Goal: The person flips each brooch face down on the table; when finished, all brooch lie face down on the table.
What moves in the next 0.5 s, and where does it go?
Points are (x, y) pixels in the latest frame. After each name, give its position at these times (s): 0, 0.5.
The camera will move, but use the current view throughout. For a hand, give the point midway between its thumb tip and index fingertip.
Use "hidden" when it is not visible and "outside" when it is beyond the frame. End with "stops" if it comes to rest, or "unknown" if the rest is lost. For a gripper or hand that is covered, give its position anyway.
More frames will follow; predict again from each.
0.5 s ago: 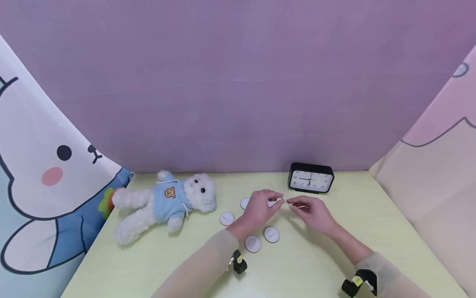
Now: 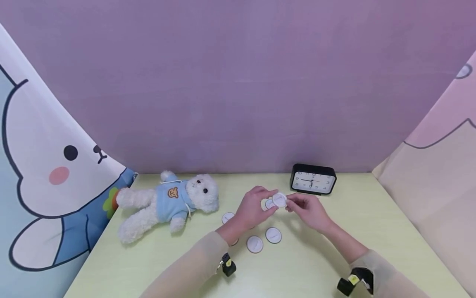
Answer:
left hand: (276, 199) (272, 208)

